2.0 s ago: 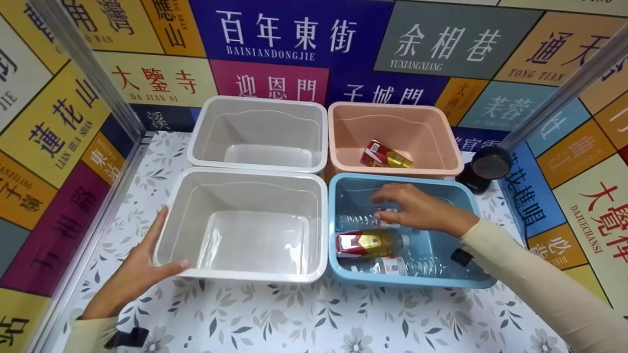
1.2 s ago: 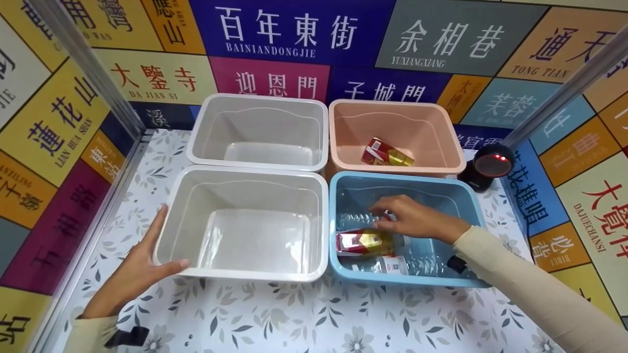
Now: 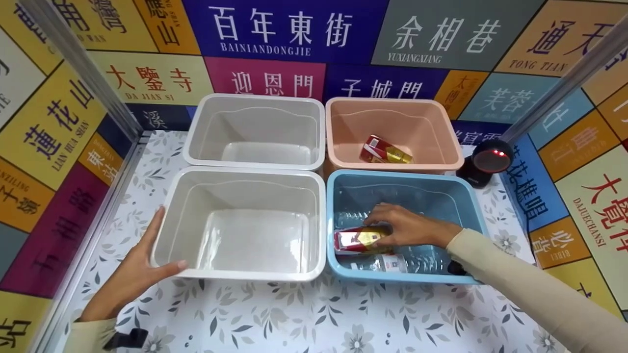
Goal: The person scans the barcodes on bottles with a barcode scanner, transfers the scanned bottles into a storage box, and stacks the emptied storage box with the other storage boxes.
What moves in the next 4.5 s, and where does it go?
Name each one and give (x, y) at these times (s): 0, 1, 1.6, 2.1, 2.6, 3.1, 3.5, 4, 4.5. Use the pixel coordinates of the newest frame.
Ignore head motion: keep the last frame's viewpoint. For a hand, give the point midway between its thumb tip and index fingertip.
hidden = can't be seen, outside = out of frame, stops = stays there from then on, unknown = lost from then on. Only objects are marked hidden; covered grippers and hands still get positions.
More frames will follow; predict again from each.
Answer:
red and gold labeled drink bottle: (368, 239) (367, 237) (371, 231) (378, 222) (389, 215) (404, 202) (416, 194) (432, 188) (447, 175)
right hand: (372, 232) (371, 236) (376, 230) (384, 220) (397, 211) (412, 200) (424, 192) (441, 185) (457, 175)

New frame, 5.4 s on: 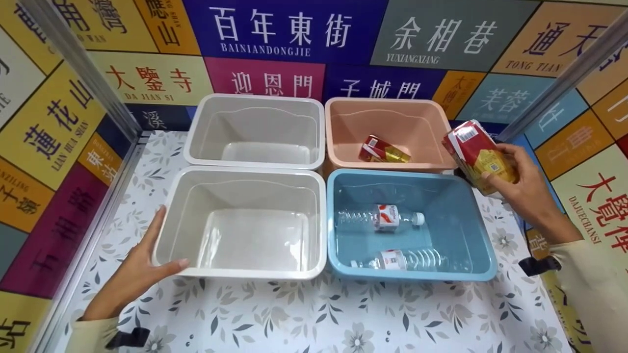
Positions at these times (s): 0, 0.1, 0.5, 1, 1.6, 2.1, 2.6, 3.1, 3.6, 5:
red and gold labeled drink bottle: (482, 157) (484, 157) (490, 156) (500, 155) (505, 157) (506, 162) (510, 169) (507, 177) (508, 180) (520, 185)
right hand: (496, 155) (497, 155) (502, 153) (530, 146) (526, 156) (520, 162) (516, 173) (513, 180) (512, 183) (526, 188)

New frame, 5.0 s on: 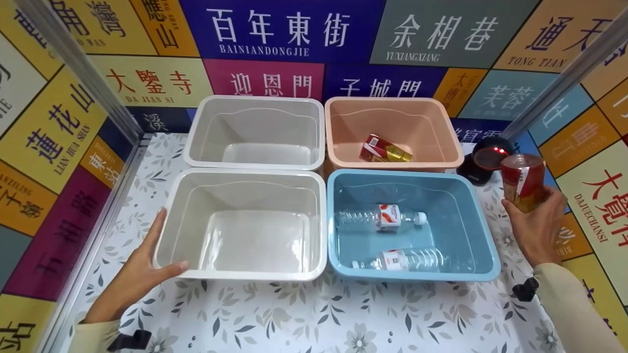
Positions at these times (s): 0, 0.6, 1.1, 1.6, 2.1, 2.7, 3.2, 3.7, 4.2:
red and gold labeled drink bottle: (524, 183) (514, 185) (504, 192) (509, 182) (507, 172) (506, 159) (497, 150) (491, 146) (484, 144)
right hand: (530, 186) (523, 188) (518, 193) (520, 184) (517, 174) (515, 161) (510, 152) (503, 150) (498, 147)

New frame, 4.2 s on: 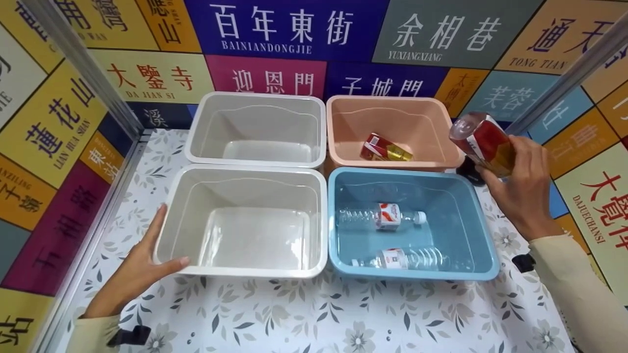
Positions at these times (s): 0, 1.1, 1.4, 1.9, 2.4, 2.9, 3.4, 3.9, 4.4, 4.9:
red and gold labeled drink bottle: (485, 144) (465, 144) (455, 144) (444, 145) (439, 145) (433, 144) (425, 142) (420, 141) (419, 136) (414, 136)
right hand: (499, 147) (479, 148) (470, 148) (459, 146) (453, 147) (446, 145) (440, 141) (432, 139) (430, 136) (424, 136)

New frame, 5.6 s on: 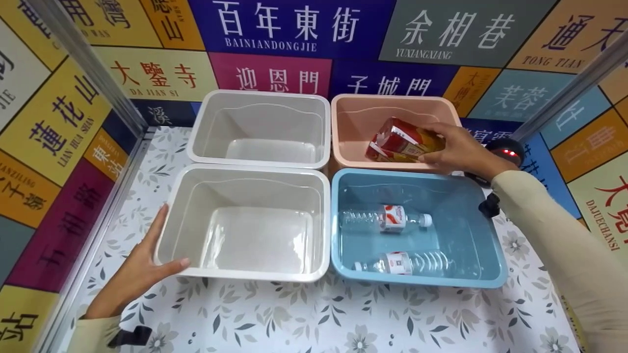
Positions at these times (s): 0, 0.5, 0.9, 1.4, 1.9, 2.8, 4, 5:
red and gold labeled drink bottle: (410, 140) (403, 142) (399, 141) (393, 144) (389, 145) stops
right hand: (424, 140) (413, 140) (410, 141) (404, 142) (400, 144) (401, 142) (397, 162) (389, 196)

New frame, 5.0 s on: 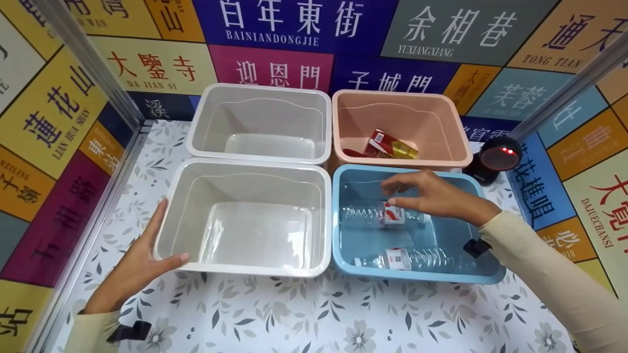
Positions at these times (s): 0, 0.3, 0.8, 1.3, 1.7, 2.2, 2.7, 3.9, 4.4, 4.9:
clear water bottle with red and white label: (403, 259) (403, 259) (403, 259) (403, 259) (403, 259) (403, 259) (403, 259) (400, 255) (400, 239) (404, 228)
right hand: (390, 192) (390, 200) (390, 212) (395, 228) (398, 236) (404, 246) (406, 254) (402, 253) (402, 235) (408, 224)

